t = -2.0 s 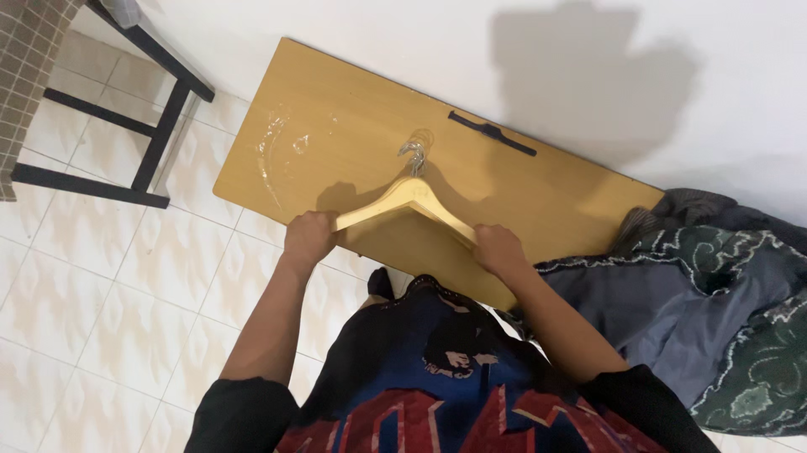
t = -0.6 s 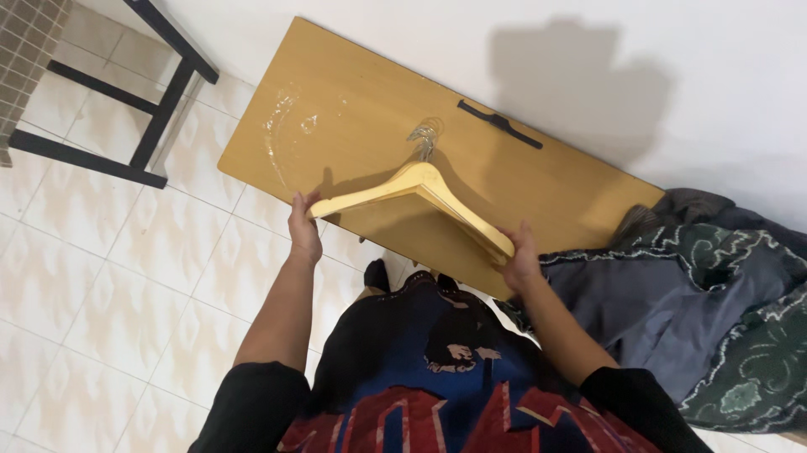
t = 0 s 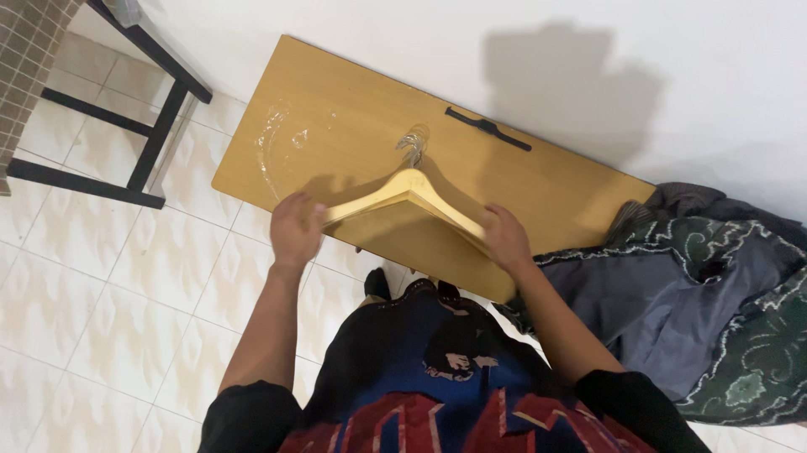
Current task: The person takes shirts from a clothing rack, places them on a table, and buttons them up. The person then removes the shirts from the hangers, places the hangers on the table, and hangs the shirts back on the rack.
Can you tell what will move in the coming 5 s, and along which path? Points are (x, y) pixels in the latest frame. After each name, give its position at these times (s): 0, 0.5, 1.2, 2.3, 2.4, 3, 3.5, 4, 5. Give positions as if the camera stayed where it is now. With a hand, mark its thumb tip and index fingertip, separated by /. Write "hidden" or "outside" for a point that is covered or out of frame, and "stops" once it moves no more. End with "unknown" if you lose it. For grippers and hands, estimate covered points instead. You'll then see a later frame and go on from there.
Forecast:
stack of wooden hangers: (409, 187) (413, 184) (409, 233) stops
left hand: (320, 206)/(308, 195) (406, 217)/(400, 176) (364, 241)/(350, 200) (541, 351)/(558, 302) (557, 373)/(576, 324) outside outside outside outside
right hand: (484, 218)/(490, 206) (429, 220)/(435, 182) (464, 248)/(475, 207) (567, 395)/(616, 384) (577, 421)/(627, 415) outside outside outside outside

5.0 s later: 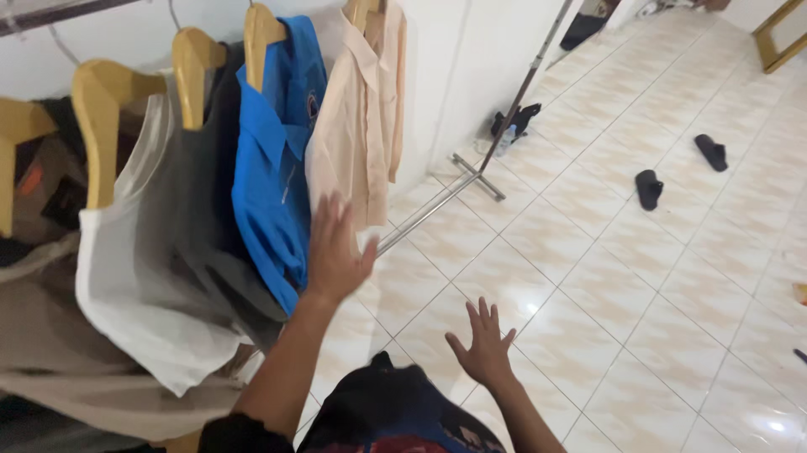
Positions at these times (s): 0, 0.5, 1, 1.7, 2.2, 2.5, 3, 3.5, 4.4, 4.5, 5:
peach button-up shirt on a wooden hanger: (357, 132) (357, 132) (278, 142) (264, 149) (266, 229) (233, 307) outside outside outside outside outside
left hand: (374, 239)/(350, 201) (279, 136)/(259, 86) (230, 106)/(224, 63) (190, 117)/(183, 94) (211, 240)/(200, 212) (200, 341)/(194, 329) outside outside outside outside outside
right hand: (446, 338)/(468, 304) (373, 286)/(386, 246) (329, 136)/(342, 84) (303, 65)/(324, 65) (293, 167)/(311, 162) (270, 258)/(281, 242) (186, 437)/(191, 403) outside outside (54, 450)/(88, 438) (170, 309)/(175, 334)

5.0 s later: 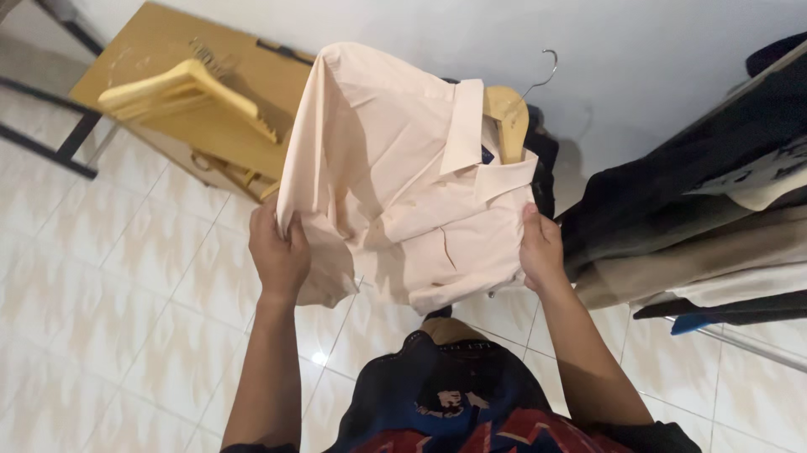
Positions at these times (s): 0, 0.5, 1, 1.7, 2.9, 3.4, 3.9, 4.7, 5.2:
peach button-up shirt on a wooden hanger: (410, 195) (454, 198) (474, 208) (480, 213) (488, 206) (482, 210) (484, 209) stops
left hand: (294, 216)/(285, 199) (433, 210)/(427, 189) (496, 196)/(498, 178) (509, 180)/(505, 177) (509, 173)/(515, 167) (513, 180)/(511, 172) (516, 179)/(514, 174) (518, 178)/(515, 174) (517, 187)/(511, 184)
right hand: (529, 207)/(512, 225) (554, 212)/(541, 233) (560, 184)/(567, 200) (517, 181)/(516, 181) (518, 178)/(511, 185) (518, 182)/(511, 185) (524, 182)/(522, 184) (521, 178)/(519, 179) (527, 178)/(526, 176)

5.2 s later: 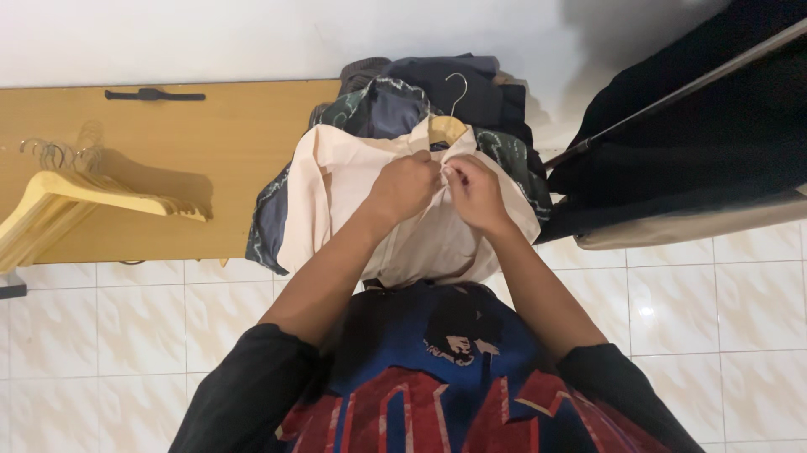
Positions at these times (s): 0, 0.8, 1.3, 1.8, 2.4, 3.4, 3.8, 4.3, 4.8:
left hand: (439, 183)/(433, 179) (427, 180)/(431, 179) (434, 187)/(432, 177) (428, 190)/(431, 182) (429, 190)/(428, 186) (422, 174)/(402, 162) (434, 173)/(429, 166) (429, 171)/(426, 164) (426, 177)/(428, 173)
right hand: (448, 171)/(446, 167) (443, 177)/(441, 167) (439, 179)/(436, 171) (435, 181)/(435, 176) (428, 180)/(428, 169) (462, 161)/(457, 160) (478, 123)/(473, 121) (439, 170)/(433, 171) (436, 177)/(428, 179)

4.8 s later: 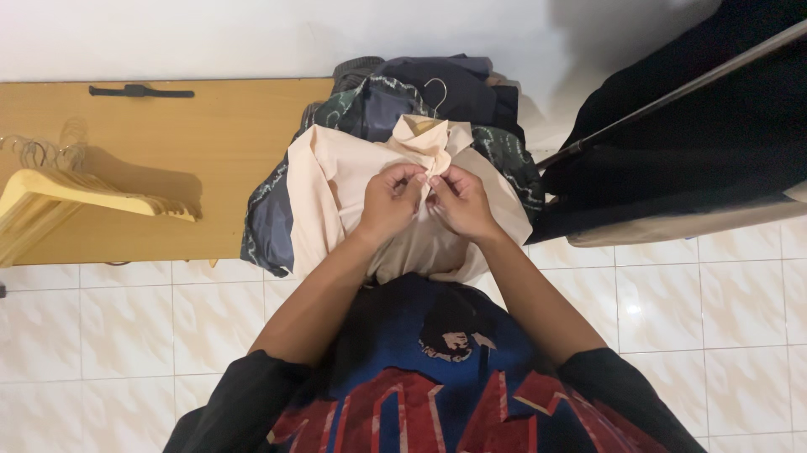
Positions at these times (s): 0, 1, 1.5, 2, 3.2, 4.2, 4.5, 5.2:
peach button-up shirt on a wooden hanger: (407, 204) (409, 206) (410, 199) (413, 198) (417, 197) (418, 196) (420, 192) (419, 189)
left hand: (424, 179)/(425, 175) (411, 178)/(414, 178) (419, 152)/(419, 156) (431, 179)/(423, 164) (416, 177)/(419, 173) (430, 117)/(430, 118) (438, 90)/(437, 92) (436, 169)/(437, 158)
right hand: (433, 180)/(425, 181) (439, 170)/(431, 174) (411, 202)/(418, 202) (442, 172)/(432, 169) (426, 175)/(422, 177) (420, 183)/(426, 187) (446, 157)/(445, 159) (449, 167)/(440, 166)

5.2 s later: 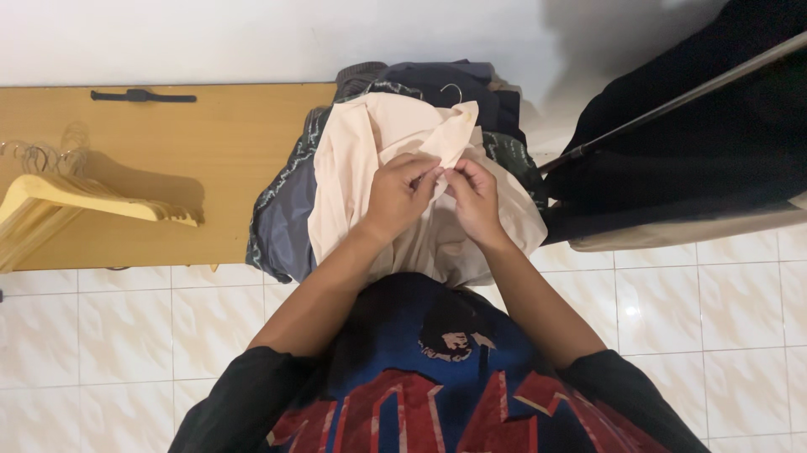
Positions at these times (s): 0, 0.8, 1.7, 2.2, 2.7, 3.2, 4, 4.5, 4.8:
left hand: (436, 172)/(437, 161) (428, 178)/(432, 176) (402, 147)/(406, 146) (414, 192)/(414, 190) (401, 182)/(405, 187) (408, 123)/(414, 128) (426, 179)/(426, 174) (418, 180)/(418, 177) (419, 177)/(424, 179)
right hand: (449, 170)/(440, 169) (444, 170)/(441, 167) (413, 198)/(412, 202) (425, 198)/(417, 194) (451, 179)/(443, 179) (422, 192)/(427, 194) (432, 186)/(430, 188) (431, 184)/(424, 183) (447, 173)/(442, 172)

